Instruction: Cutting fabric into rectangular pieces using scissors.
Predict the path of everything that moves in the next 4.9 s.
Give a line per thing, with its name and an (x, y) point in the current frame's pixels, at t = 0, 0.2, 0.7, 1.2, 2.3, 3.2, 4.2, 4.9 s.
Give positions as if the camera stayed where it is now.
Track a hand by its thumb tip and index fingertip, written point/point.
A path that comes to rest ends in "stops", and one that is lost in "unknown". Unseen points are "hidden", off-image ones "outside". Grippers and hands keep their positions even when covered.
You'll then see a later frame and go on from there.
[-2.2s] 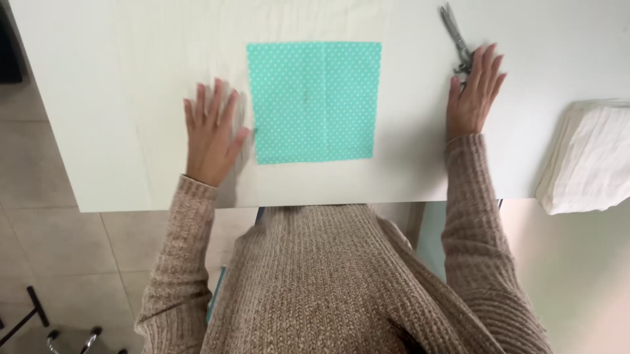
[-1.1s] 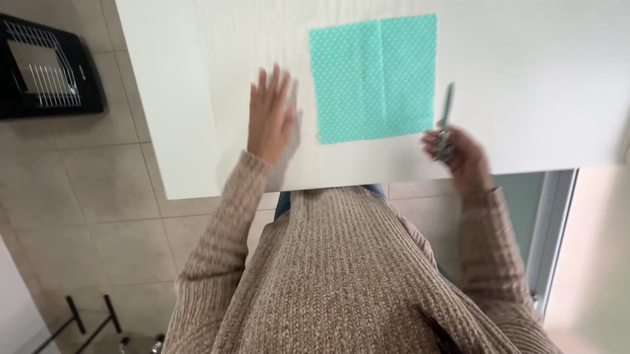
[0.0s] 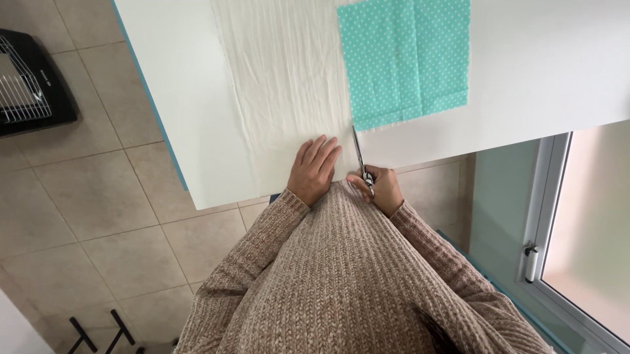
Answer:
metal scissors: (363, 165) (363, 156) (361, 142) (360, 131) (355, 91) (352, 73) (350, 47) (350, 199)
left hand: (334, 156)/(341, 145) (333, 156)/(340, 145) (332, 154)/(338, 145) (330, 152)/(337, 143) (329, 150)/(335, 143) (328, 150)/(335, 143) (330, 154)/(338, 145) (311, 218)/(318, 220)
right hand: (346, 179)/(356, 186) (348, 168)/(356, 178) (346, 153)/(355, 168) (345, 144)/(355, 156) (342, 104)/(351, 123) (336, 85)/(346, 101) (331, 58)/(341, 77) (349, 199)/(347, 186)

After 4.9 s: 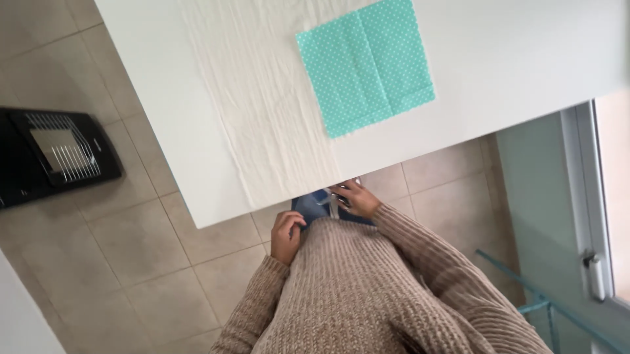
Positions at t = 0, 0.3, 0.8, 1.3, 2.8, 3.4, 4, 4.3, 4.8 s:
metal scissors: (335, 202) (340, 214) (318, 155) (372, 87) outside outside outside outside outside
teal polka-dot fabric square: (367, 67) (367, 67) (367, 67) (367, 67) (367, 67) (367, 67) (350, 46) (351, 45) (353, 42)
large off-white fabric sheet: (261, 88) (272, 101) (262, 107) (225, 42) (228, 76) stops
left hand: (297, 221)/(303, 222) (331, 208)/(317, 190) (258, 223)/(260, 222) outside (377, 35)/(358, 4) (379, 27)/outside (378, 22)/outside stops
right hand: (334, 202)/(330, 189) (339, 220)/(329, 207) (314, 179)/(299, 157) (356, 110)/(350, 87) outside outside outside outside outside

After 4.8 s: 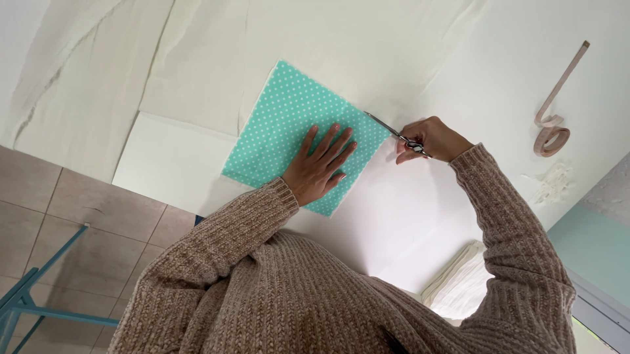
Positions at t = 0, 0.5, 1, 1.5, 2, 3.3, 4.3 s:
metal scissors: (400, 137) (401, 133) (396, 126) (389, 121) (385, 117) (373, 103) (362, 98)
teal polka-dot fabric square: (306, 139) (308, 137) (310, 135) (313, 135) (315, 138) (323, 139) (325, 143)
right hand: (398, 161)/(405, 150) (401, 157)/(406, 146) (395, 152)/(402, 140) (389, 148)/(395, 136) (387, 143)/(393, 131) (375, 133)/(381, 120) (366, 123)/(369, 112)

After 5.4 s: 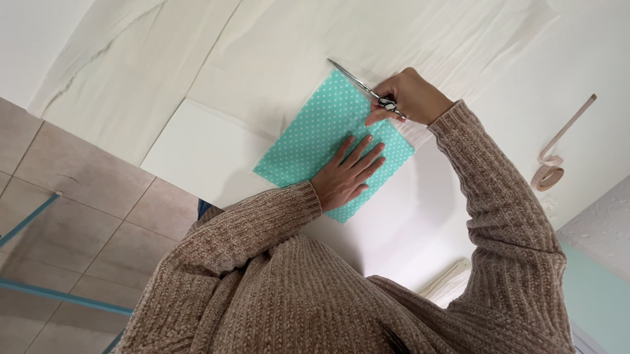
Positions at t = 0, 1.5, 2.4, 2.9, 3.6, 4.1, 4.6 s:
metal scissors: (372, 93) (347, 199) (302, 257) (304, 245) (305, 244) (309, 239) (308, 235)
teal polka-dot fabric square: (335, 148) (346, 154) (323, 141) stops
left hand: (368, 181)/(385, 155) (290, 160)/(311, 152) (308, 201)/(329, 199) (313, 201)/(335, 199) stops
right hand: (375, 120)/(385, 111) (335, 193)/(354, 186) (287, 263)/(290, 260) (291, 244)/(293, 244) (290, 247)/(293, 249) (295, 244)/(296, 247) (293, 239)/(295, 240)

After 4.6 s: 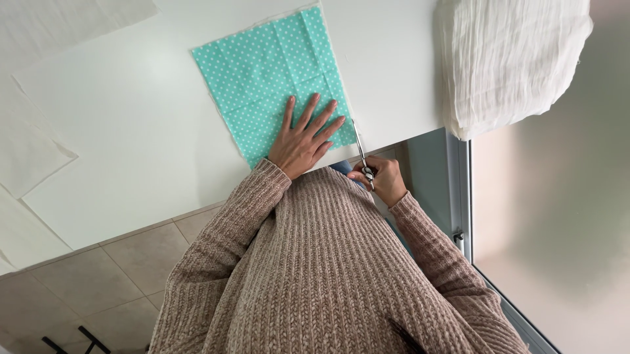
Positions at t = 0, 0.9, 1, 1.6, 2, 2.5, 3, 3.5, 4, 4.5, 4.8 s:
metal scissors: (363, 158) (360, 151) (360, 150) (360, 151) (360, 149) (358, 147) (357, 139) (353, 135) (352, 132) (383, 117) (386, 100)
teal polka-dot fabric square: (276, 88) (277, 90) (278, 91) (280, 98) (281, 100) (283, 101) (282, 97) (277, 97) stops
left hand: (331, 138)/(345, 115) (331, 141)/(344, 116) (331, 142)/(344, 117) (331, 147)/(344, 123) (333, 150)/(345, 126) (333, 150)/(346, 127) (331, 142)/(341, 116) (328, 123)/(338, 98) stops
right hand: (349, 176)/(357, 172) (345, 170)/(353, 169) (345, 169)/(354, 168) (347, 170)/(354, 169) (345, 167)/(352, 166) (342, 164)/(352, 167) (340, 160)/(356, 169) (336, 154)/(349, 162) (335, 148)/(344, 153) (356, 128)/(363, 122) (369, 108)/(375, 104)

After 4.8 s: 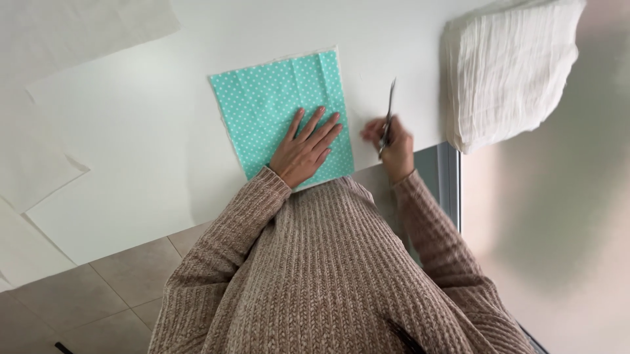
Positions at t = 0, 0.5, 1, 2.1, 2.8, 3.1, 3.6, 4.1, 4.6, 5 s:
metal scissors: (388, 122) outside (408, 152) (377, 179) (365, 182) (365, 177) (367, 175) (366, 169) stops
teal polka-dot fabric square: (285, 122) (295, 131) (294, 93) (290, 85) (298, 94) (296, 95) (297, 94) (297, 95) (297, 101) (298, 108)
left hand: (331, 144)/(345, 123) (337, 150)/(344, 123) (328, 90)/(322, 58) (327, 112)/(320, 79) (355, 129)/(359, 96) (355, 129)/(357, 97) (356, 129)/(359, 96) (358, 130)/(360, 97) (357, 136)/(359, 103) (357, 141)/(359, 109)
right hand: (371, 129)/(377, 125) outside (387, 164)/(390, 151) (365, 194)/(368, 186) (350, 195)/(356, 192) (352, 187)/(358, 188) (352, 185)/(359, 189) (352, 182)/(359, 186) stops

